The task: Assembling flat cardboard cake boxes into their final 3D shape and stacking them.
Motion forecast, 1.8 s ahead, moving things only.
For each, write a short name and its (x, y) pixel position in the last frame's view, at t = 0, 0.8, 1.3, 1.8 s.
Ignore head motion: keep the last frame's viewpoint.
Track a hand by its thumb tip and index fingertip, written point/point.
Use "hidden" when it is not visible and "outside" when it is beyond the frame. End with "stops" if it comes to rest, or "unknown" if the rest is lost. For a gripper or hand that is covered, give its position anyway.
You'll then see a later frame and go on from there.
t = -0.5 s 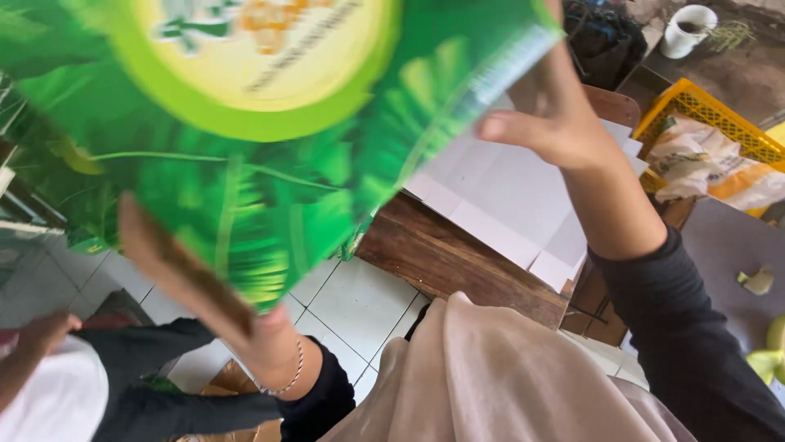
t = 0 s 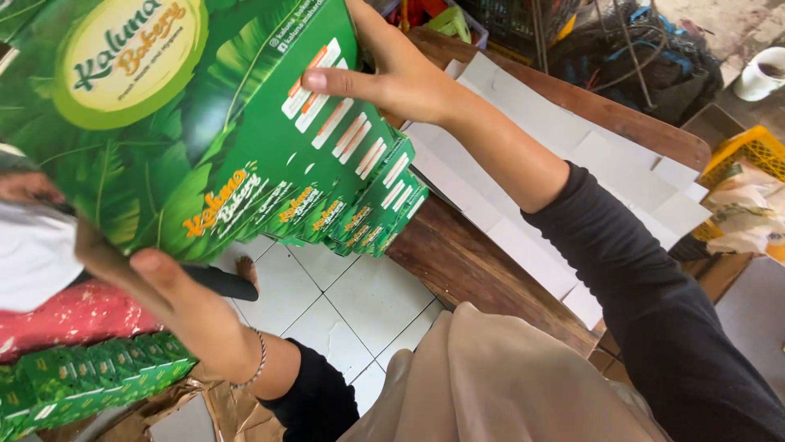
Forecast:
flat white cardboard box blank: (546, 153) (546, 153) (582, 170) (592, 163)
left hand: (136, 269)/(89, 200) (428, 224)/(425, 207) (506, 245)/(515, 239) (507, 260)/(516, 261)
right hand: (315, 83)/(309, 1) (495, 126)/(501, 76) (555, 269)/(564, 247) (584, 245)/(584, 246)

